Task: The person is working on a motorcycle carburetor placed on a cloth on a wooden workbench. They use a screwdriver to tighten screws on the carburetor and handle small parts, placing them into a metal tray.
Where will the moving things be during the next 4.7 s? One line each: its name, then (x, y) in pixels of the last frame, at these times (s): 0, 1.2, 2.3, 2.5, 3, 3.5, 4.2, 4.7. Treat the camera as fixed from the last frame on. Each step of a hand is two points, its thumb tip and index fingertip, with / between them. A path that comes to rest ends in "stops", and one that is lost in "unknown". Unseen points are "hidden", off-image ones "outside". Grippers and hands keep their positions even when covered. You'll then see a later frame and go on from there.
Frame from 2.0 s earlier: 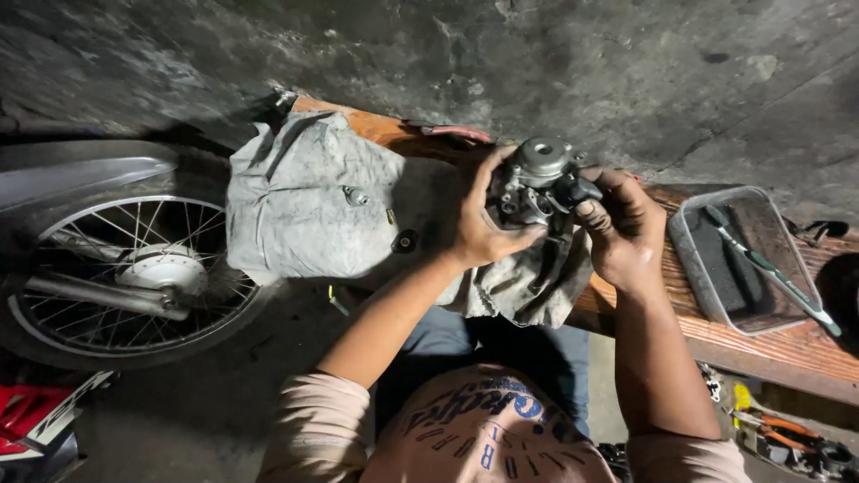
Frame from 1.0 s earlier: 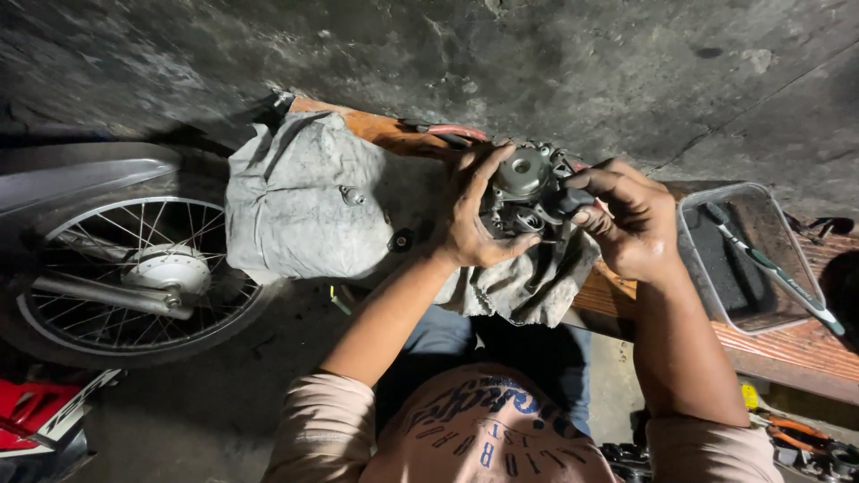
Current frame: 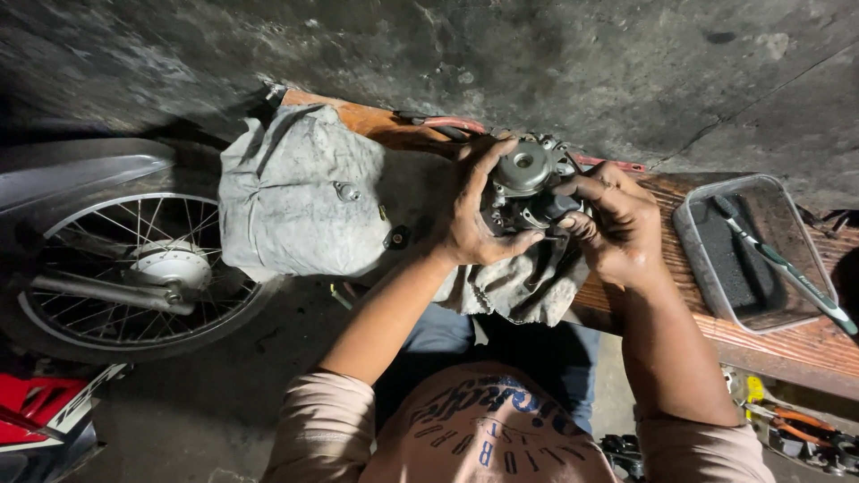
metal carburetor: (526, 188) (535, 185) (544, 174) (546, 174) (549, 174) (547, 173) (554, 174) (554, 176)
left hand: (540, 239)/(515, 148) (562, 235)/(521, 147) (572, 218)/(528, 131) (574, 216)/(530, 128) (575, 217)/(535, 130) (573, 221)/(539, 130) stops
right hand: (558, 215)/(558, 190) (558, 217)/(568, 191) (572, 199)/(578, 183) (572, 198)/(583, 192) (567, 196)/(579, 187) (572, 205)/(572, 180) (591, 198)/(578, 169) (606, 206)/(585, 176)

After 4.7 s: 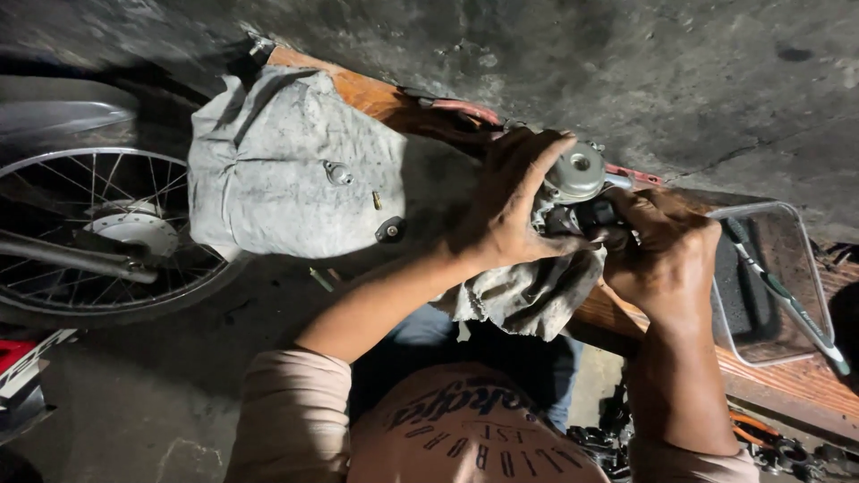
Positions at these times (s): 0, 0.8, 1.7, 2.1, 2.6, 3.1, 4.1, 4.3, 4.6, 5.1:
metal carburetor: (574, 189) (572, 188) (569, 188) (563, 192) (553, 200) (564, 238) (574, 209) stops
screwdriver with stars-and-stripes handle: hidden hidden hidden hidden (642, 204) (642, 204) (630, 212) (643, 180) (638, 178) (633, 183)
left hand: (593, 246)/(570, 143) (591, 245)/(568, 138) (594, 255)/(569, 142) (577, 248)/(551, 146) (568, 255)/(554, 157) (577, 297)/(577, 215) (572, 268)/(571, 166) stops
right hand: (625, 227)/(607, 192) (616, 214)/(603, 186) (586, 233)/(592, 201) (608, 240)/(589, 198) (593, 252)/(583, 219) (664, 272)/(640, 263) (620, 257)/(639, 204) (657, 207)/(660, 173) (649, 195)/(656, 169) (650, 208)/(656, 167)

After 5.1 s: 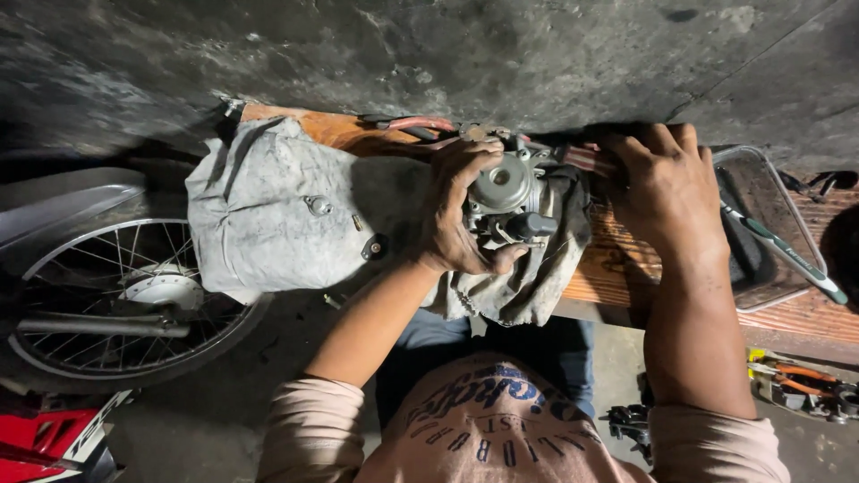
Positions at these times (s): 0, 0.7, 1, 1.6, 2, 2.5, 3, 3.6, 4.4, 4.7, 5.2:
left hand: (517, 245)/(497, 159) (517, 246)/(495, 161) (517, 243)/(494, 160) (525, 243)/(496, 161) (523, 245)/(496, 158) (538, 250)/(507, 162) (545, 245)/(513, 162) (550, 243)/(520, 165) (537, 250)/(518, 168) (539, 242)/(513, 164) (529, 237)/(488, 156)
right hand: (608, 177)/(604, 138) (605, 203)/(593, 179) (597, 208)/(599, 176) (598, 204)/(601, 176) (603, 194)/(599, 172) (600, 200)/(601, 199) (566, 213)/(584, 240) (544, 227)/(539, 218) (538, 238)/(544, 217) (535, 231)/(543, 218) (557, 222)/(566, 198)

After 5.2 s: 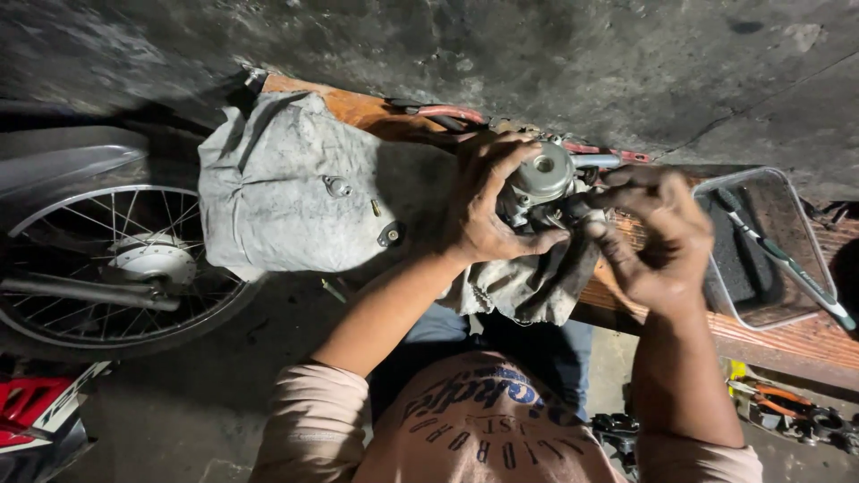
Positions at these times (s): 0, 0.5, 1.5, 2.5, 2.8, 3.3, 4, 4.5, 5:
screwdriver with stars-and-stripes handle: (607, 180) (619, 183) (759, 165) (680, 165) (665, 155) (659, 131) (661, 137) (669, 133) (677, 130)
left hand: (565, 236)/(534, 149) (561, 237)/(534, 149) (549, 231)/(530, 147) (547, 222)/(532, 150) (544, 222)/(534, 149) (545, 220)/(549, 156) (539, 209)/(529, 145) stops
right hand: (592, 223)/(604, 199) (634, 226)/(672, 150) (826, 148)/(832, 93) (747, 174)/(827, 61) (703, 168)/(791, 65) (630, 169)/(734, 9) (681, 139)/(741, 18) (692, 141)/(745, 22) (695, 132)/outside

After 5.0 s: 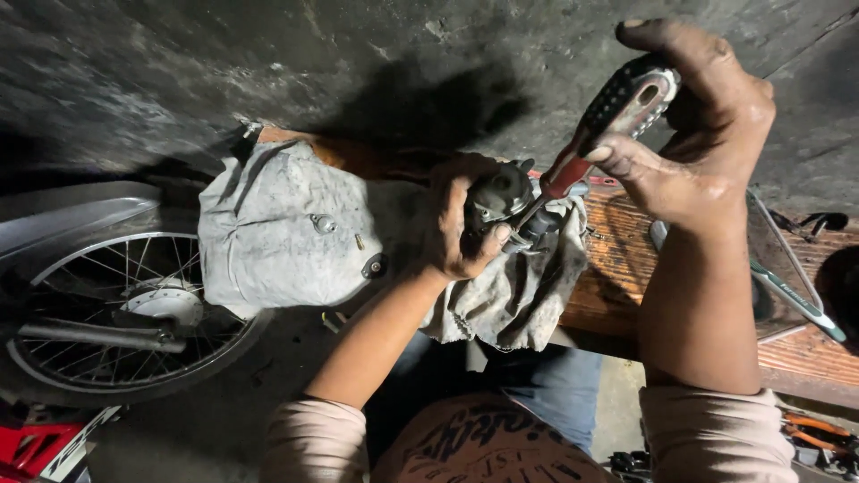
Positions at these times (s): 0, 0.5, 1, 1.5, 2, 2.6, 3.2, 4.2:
screwdriver with stars-and-stripes handle: (588, 150) (586, 149) (589, 152) (599, 145) (583, 131) (587, 139) stops
left hand: (502, 229)/(489, 176) (500, 225)/(489, 167) (501, 227)/(493, 168) (509, 202)/(514, 149) (494, 199)/(507, 151) (500, 210)/(515, 158) stops
right hand: (596, 151)/(632, 37) (610, 141)/(641, 32) (596, 145)/(637, 44) (597, 145)/(648, 41) (590, 127)/(645, 21) (600, 134)/(644, 37) (593, 131)/(635, 33) (584, 143)/(640, 39)

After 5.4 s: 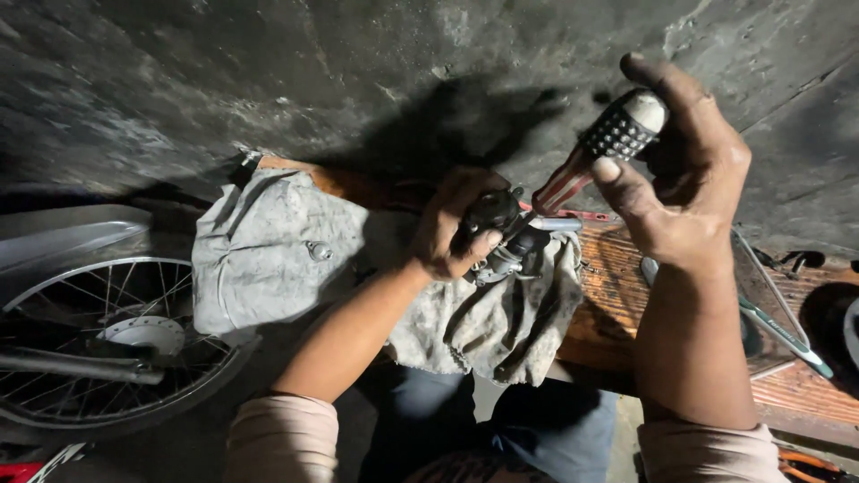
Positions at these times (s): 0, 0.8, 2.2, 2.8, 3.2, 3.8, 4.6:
screwdriver with stars-and-stripes handle: (580, 168) (599, 169) (594, 174) (598, 174) (596, 170) (592, 170) (588, 164)
left hand: (494, 235)/(502, 191) (505, 231)/(521, 189) stops
right hand: (602, 167)/(637, 63) (607, 166)/(647, 82) (600, 173)/(644, 84) (638, 178)/(658, 64) (621, 170)/(639, 73) (625, 158)/(645, 67) (637, 164)/(658, 39)

